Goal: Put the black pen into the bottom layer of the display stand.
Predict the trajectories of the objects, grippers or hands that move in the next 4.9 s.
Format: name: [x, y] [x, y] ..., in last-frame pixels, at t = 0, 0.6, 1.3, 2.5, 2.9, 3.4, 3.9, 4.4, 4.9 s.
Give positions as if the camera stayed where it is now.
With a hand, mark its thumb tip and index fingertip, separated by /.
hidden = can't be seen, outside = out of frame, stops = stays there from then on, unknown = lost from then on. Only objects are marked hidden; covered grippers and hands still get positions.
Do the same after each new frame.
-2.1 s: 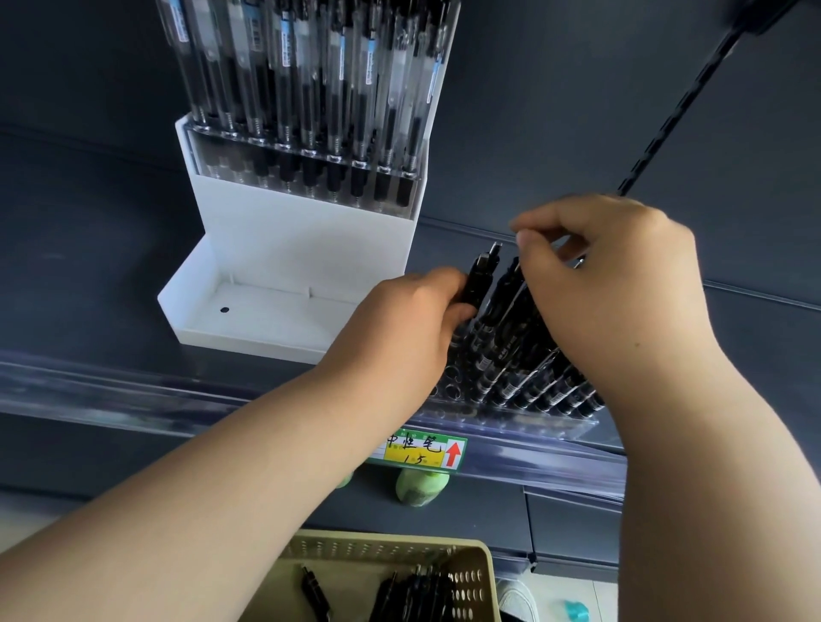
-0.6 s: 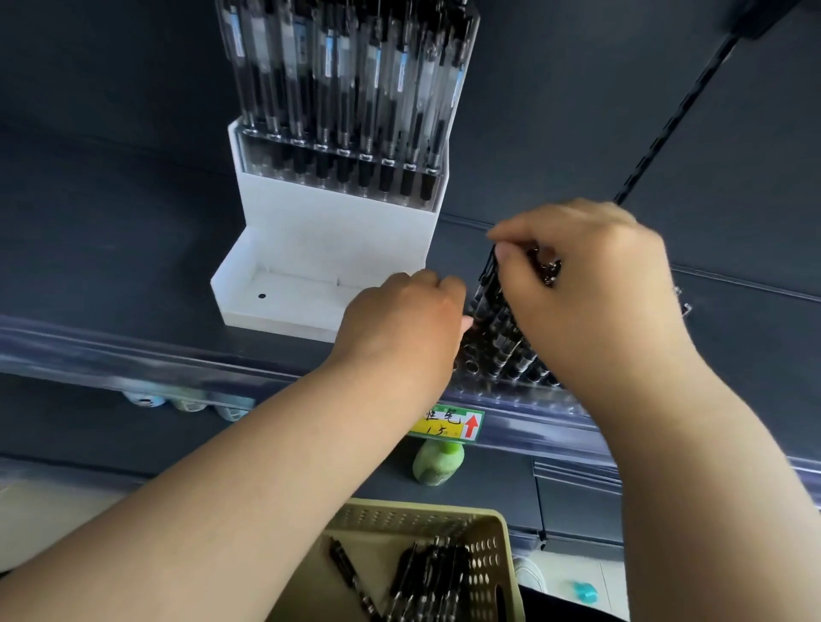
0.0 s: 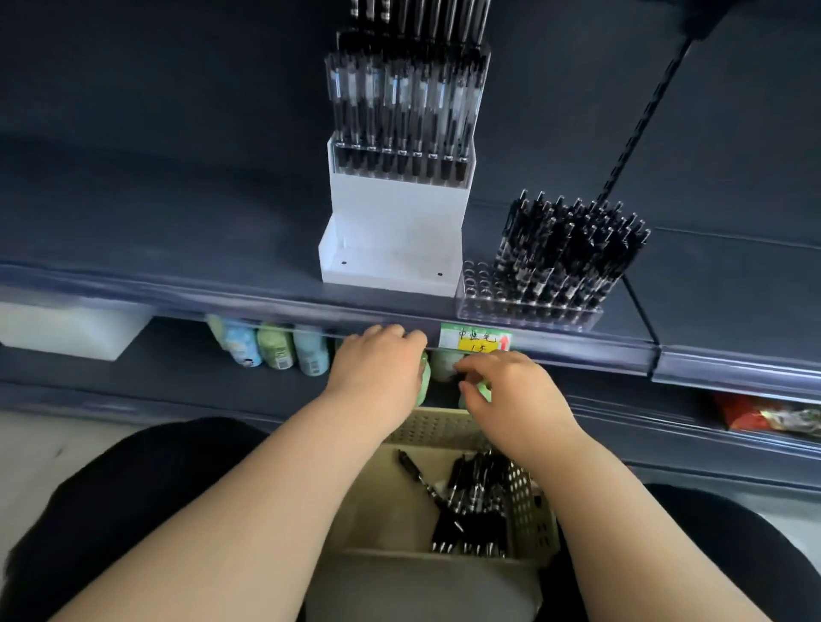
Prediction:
black retractable pen: [423, 483] [423, 483] [413, 483] [423, 422] [449, 300] [478, 209] [478, 232] [473, 231] [502, 234]
black retractable pen: hidden hidden [445, 475] [443, 413] [493, 284] [520, 208] [529, 225] [526, 244] hidden
left hand: [423, 353]/[423, 332] [391, 498]/[398, 477] [416, 462]/[411, 473] [421, 400]/[413, 376] [451, 278]/[458, 247] [476, 202]/[482, 177] [478, 230]/[483, 204] [471, 228]/[476, 206] [502, 233]/[513, 203]
right hand: [464, 379]/[452, 359] [450, 493]/[454, 485] [451, 481]/[451, 487] [447, 392]/[446, 392] [498, 271]/[500, 259] [524, 177]/[527, 179] [524, 193]/[523, 183] [521, 211]/[518, 191] [532, 202]/[520, 189]

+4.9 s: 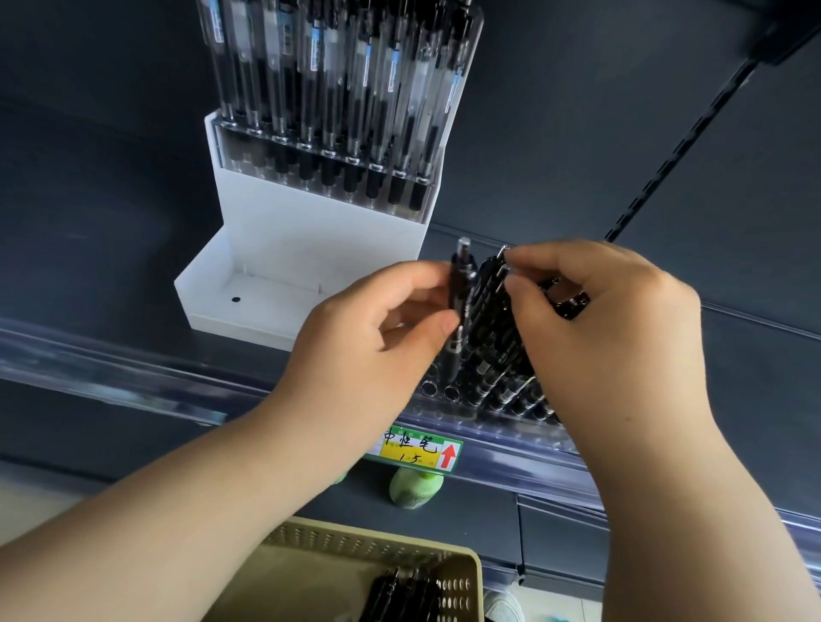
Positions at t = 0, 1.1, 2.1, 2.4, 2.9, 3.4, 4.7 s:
black retractable pen: [458, 321] [475, 351] hidden hidden hidden hidden hidden
left hand: [458, 319]/[481, 278] [475, 345]/[468, 340] [441, 356]/[452, 328] [396, 401]/[412, 362] outside/[340, 590] outside [323, 561]/[317, 516]
right hand: [515, 274]/[499, 249] [529, 272]/[512, 242] [544, 299]/[522, 271] [468, 447]/[449, 425] outside outside [342, 603]/[362, 597]

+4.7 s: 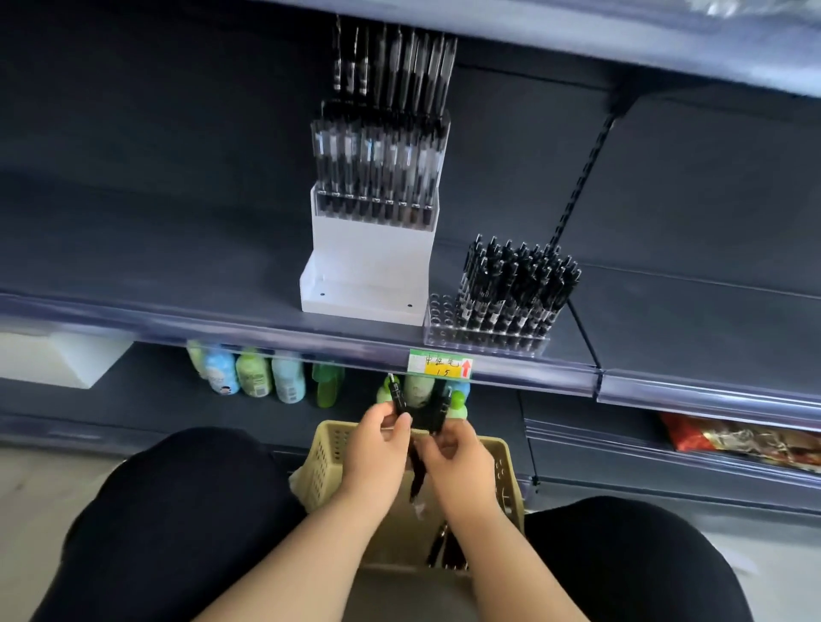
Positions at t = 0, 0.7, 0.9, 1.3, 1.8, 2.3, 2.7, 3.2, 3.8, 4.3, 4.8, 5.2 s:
black retractable pen: [407, 430] [451, 237] [448, 217] [434, 228] [439, 238] [437, 241] [451, 251] [454, 263] [463, 273] [460, 281] hidden hidden
black retractable pen: [435, 428] [465, 232] [464, 215] [464, 227] [459, 249] [453, 259] hidden hidden hidden hidden hidden hidden
left hand: [405, 413]/[395, 399] [456, 233]/[455, 225] [453, 215]/[453, 206] [438, 227]/[437, 218] [443, 236]/[443, 228] [441, 238]/[440, 229] [453, 250]/[458, 237] [458, 261]/[457, 244] [461, 263]/[464, 249] [455, 277]/[447, 272] [434, 313]/[440, 303] [394, 452]/[408, 436]
right hand: [419, 435]/[429, 430] [460, 225]/[467, 207] [467, 196]/[470, 184] [473, 202]/[476, 189] [464, 224]/[463, 208] [471, 230]/[459, 226] [477, 226]/[463, 220] [483, 226]/[470, 220] [485, 225]/[470, 219] [485, 222]/[470, 216] [456, 313]/[443, 306] [441, 465]/[442, 459]

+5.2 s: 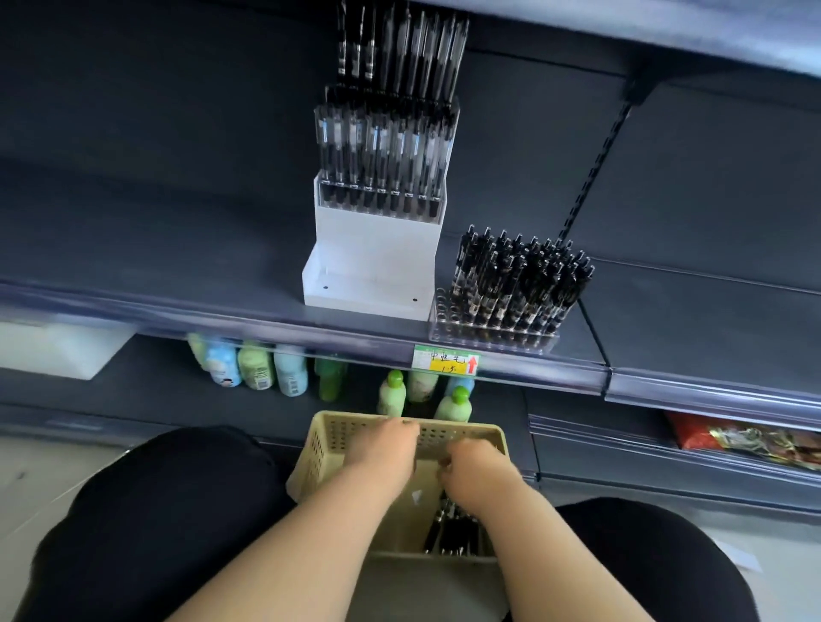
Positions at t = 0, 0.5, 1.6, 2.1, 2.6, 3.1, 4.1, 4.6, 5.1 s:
black retractable pen: hidden hidden [410, 520] [416, 444] [450, 352] [458, 240] [448, 238] stops
black retractable pen: hidden hidden [421, 517] [425, 439] [464, 330] [481, 228] [473, 246] stops
left hand: [398, 450]/[411, 434] [423, 499]/[428, 511] [420, 516]/[417, 521] [409, 448]/[413, 442] [461, 343]/[460, 328] [463, 235]/[462, 224] [455, 241]/[454, 225] stops
right hand: [446, 464]/[446, 457] [440, 498]/[442, 496] [417, 508]/[424, 517] [416, 439]/[426, 428] [460, 325]/[467, 325] [473, 226]/[489, 219] [478, 217]/[476, 204] [473, 220]/[474, 204] [472, 223]/[474, 206]

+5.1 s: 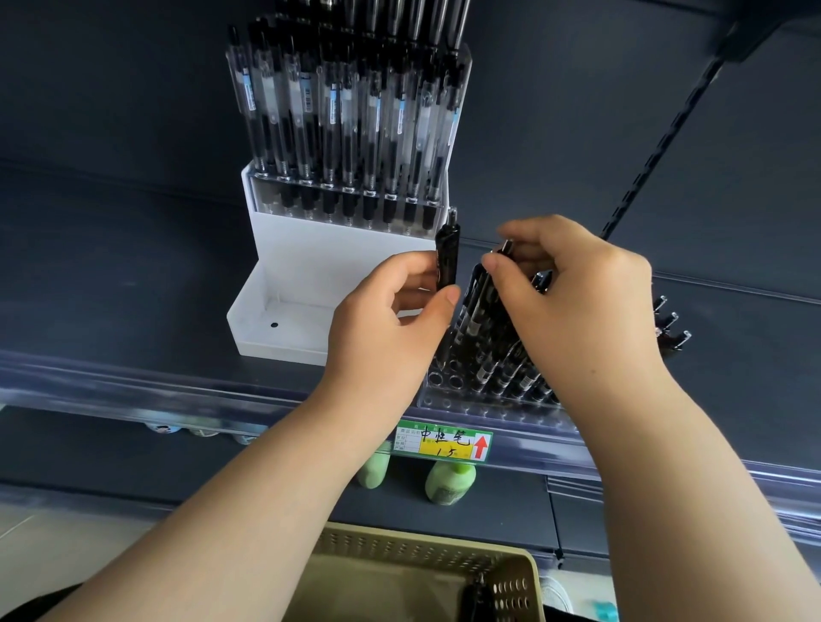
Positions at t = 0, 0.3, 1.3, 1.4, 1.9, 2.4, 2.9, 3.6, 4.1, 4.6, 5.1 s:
black retractable pen: [446, 283] [449, 286] [447, 291] [447, 292] [477, 329] [478, 338] hidden hidden hidden hidden hidden
black retractable pen: [484, 299] [482, 318] [474, 322] [471, 326] hidden hidden hidden hidden hidden hidden hidden
black retractable pen: hidden hidden hidden hidden hidden hidden hidden hidden outside [435, 616] [446, 614]
left hand: [457, 285]/[454, 258] [458, 289]/[458, 263] [455, 292]/[453, 266] [457, 293]/[453, 269] [480, 337]/[482, 319] [482, 345]/[464, 342] [450, 361]/[428, 354] outside/[388, 596] [408, 613]/[415, 594] [427, 615]/[431, 618] [402, 602]/[400, 596]
right hand: [490, 254]/[494, 224] [499, 265]/[490, 252] [486, 280]/[483, 281] [486, 279]/[483, 278] [512, 259]/[506, 264] [517, 257]/[510, 265] [504, 313]/[497, 304] outside outside/[471, 604] outside [442, 611]/[440, 605]

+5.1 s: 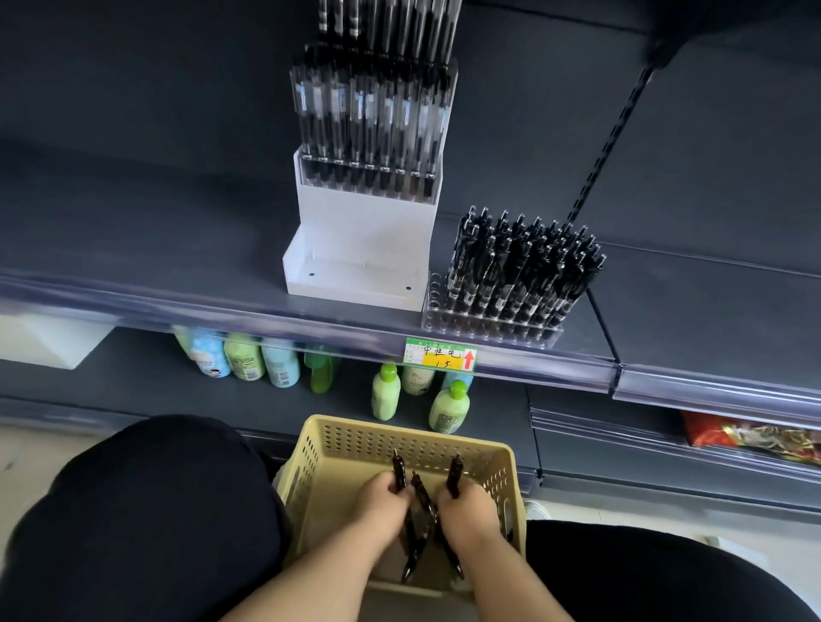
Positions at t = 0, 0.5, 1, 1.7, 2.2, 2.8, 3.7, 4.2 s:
black retractable pen: [405, 507] [400, 433] [396, 307] [404, 201] [416, 212] [415, 203] [446, 257] [438, 262]
black retractable pen: [445, 500] [433, 438] [465, 341] [465, 200] [453, 226] [443, 241] [444, 232] hidden
black retractable pen: [436, 526] [387, 537] stops
black retractable pen: [423, 541] [431, 516] stops
left hand: [411, 484]/[409, 483] [399, 414]/[393, 387] [406, 296]/[402, 273] [414, 199]/[410, 177] [427, 209]/[424, 188] [424, 200]/[422, 177] [446, 257]/[443, 243] [433, 265]/[429, 248]
right hand: [442, 485]/[440, 487] [435, 417]/[431, 428] [480, 306]/[469, 300] [475, 162]/[477, 138] [453, 194]/[449, 169] [461, 205]/[440, 195] [482, 186]/[457, 178] [464, 200]/[441, 186]

